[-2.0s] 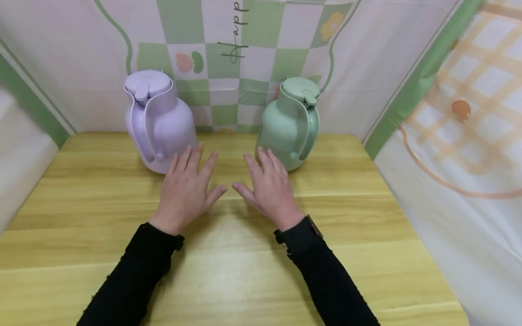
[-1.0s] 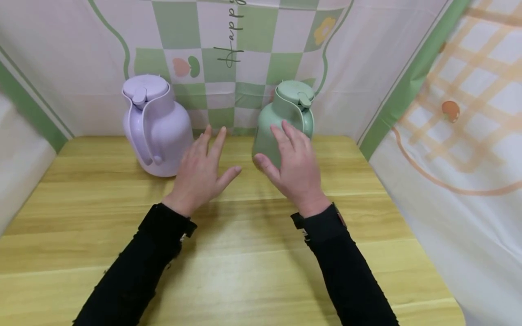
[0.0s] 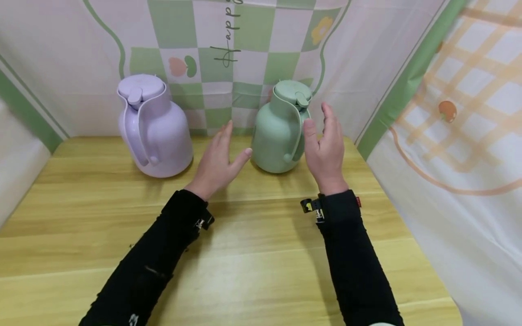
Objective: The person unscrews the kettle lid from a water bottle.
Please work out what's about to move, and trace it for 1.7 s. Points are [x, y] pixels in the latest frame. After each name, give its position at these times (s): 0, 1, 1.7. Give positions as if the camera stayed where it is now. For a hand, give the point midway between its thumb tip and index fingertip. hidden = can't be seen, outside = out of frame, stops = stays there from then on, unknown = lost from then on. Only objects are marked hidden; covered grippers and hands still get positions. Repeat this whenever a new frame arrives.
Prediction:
left hand: [251, 134] [255, 127] [269, 124]
right hand: [327, 110] [337, 114] [322, 118]

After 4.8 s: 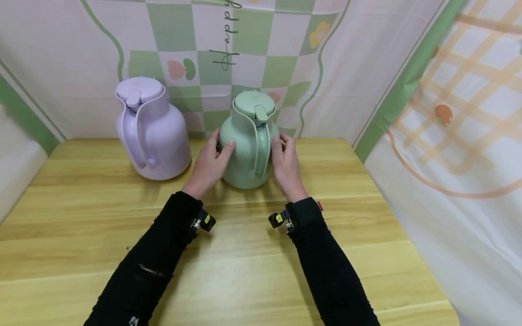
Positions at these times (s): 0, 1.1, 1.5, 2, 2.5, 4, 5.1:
green kettle: [249, 143] [240, 148] [237, 150] [236, 152] [236, 154] [235, 157] [234, 159]
green kettle lid: [254, 104] [243, 109] [241, 111] [239, 113] [238, 114] [237, 118] [237, 120]
left hand: [236, 132] [226, 137] [224, 140] [222, 142] [222, 144] [221, 148] [216, 148]
right hand: [287, 134] [278, 140] [276, 142] [275, 144] [274, 146] [272, 151] [277, 151]

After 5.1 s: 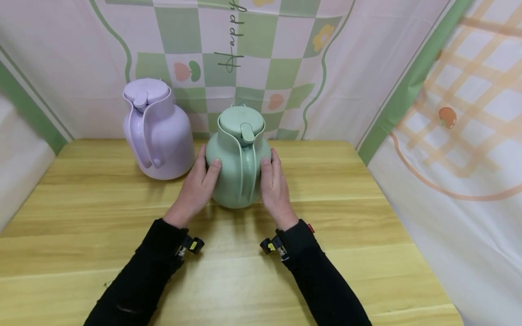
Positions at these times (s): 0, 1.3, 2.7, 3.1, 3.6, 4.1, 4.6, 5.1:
left hand: [221, 149] [216, 139] [224, 141] [223, 134] [234, 113] [266, 117] [272, 128] [272, 129]
right hand: [280, 152] [271, 155] [243, 164] [243, 164] [243, 166] [246, 174] stops

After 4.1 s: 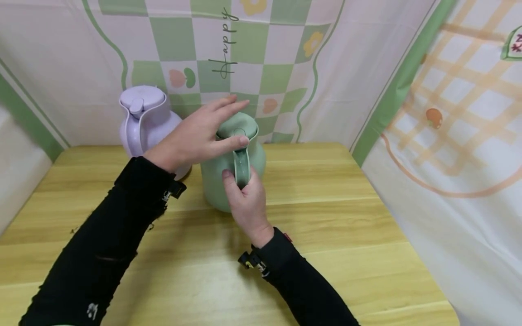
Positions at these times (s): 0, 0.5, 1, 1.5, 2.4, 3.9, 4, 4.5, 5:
left hand: [258, 120] [265, 131] [264, 132] [264, 132] [266, 130] [269, 129] [269, 129] [269, 128] [263, 122]

